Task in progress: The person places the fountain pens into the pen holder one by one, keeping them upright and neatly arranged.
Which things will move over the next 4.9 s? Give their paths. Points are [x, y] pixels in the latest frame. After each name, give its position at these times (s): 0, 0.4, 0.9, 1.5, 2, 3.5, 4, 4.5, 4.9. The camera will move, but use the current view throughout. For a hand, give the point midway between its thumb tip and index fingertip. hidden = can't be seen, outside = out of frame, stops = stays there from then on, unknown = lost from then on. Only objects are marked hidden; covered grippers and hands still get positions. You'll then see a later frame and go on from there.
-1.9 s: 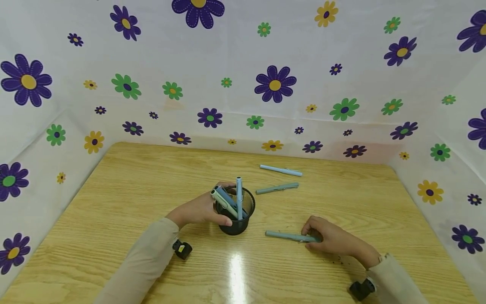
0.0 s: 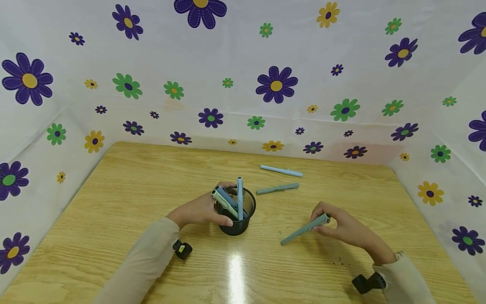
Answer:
gray-green fountain pen: [305, 230] [307, 223] [303, 217] [290, 205] [264, 199] [238, 208] [242, 208] stops
right hand: [312, 223] [314, 218] [310, 211] [296, 199] [270, 193] [239, 201] [245, 197] [257, 188] [267, 184]

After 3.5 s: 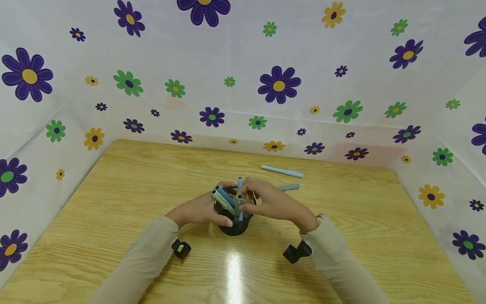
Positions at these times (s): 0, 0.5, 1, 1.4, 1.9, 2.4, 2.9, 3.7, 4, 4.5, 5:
right hand: [240, 202] [246, 197] [259, 189] [268, 184] [279, 181] [285, 180] [288, 180] [290, 185] [289, 187] [291, 190] [294, 190]

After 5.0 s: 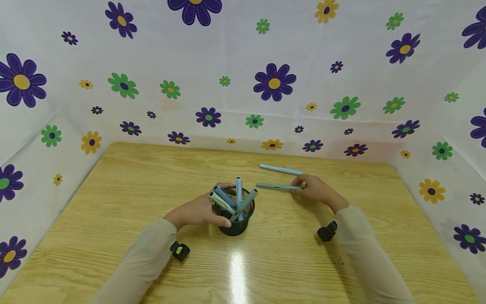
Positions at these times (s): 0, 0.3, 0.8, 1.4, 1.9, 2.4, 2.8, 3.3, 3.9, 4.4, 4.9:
gray-green fountain pen: [279, 187] [284, 186] [291, 183] [296, 183] [293, 185] [287, 184] [278, 185] [265, 187] [250, 199] [246, 204] [243, 205]
right hand: [293, 188] [296, 185] [299, 179] [300, 178] [297, 179] [294, 178] [284, 178] [270, 181] [256, 192] [249, 200] [255, 197]

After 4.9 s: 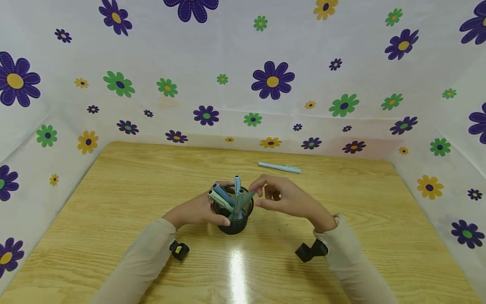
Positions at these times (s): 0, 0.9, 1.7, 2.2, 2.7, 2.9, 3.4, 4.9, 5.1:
right hand: [254, 196] [282, 175] [291, 167] [292, 165] [294, 165] [293, 165] [293, 165] [291, 172] [291, 172]

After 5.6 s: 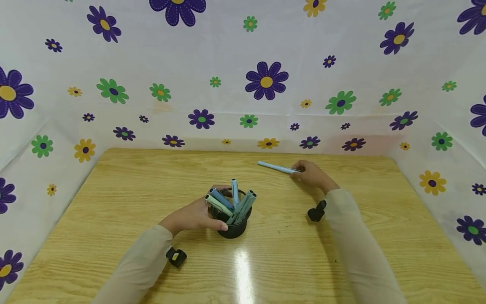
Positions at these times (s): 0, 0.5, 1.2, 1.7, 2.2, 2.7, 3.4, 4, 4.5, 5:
light blue fountain pen: [279, 168] [282, 169] [286, 168] [285, 167] [283, 167] [278, 165] [261, 165] [251, 174] [242, 189] [231, 200]
right hand: [291, 172] [293, 172] [297, 166] [293, 162] [289, 162] [284, 159] [266, 158] [255, 167] [244, 181] [233, 193]

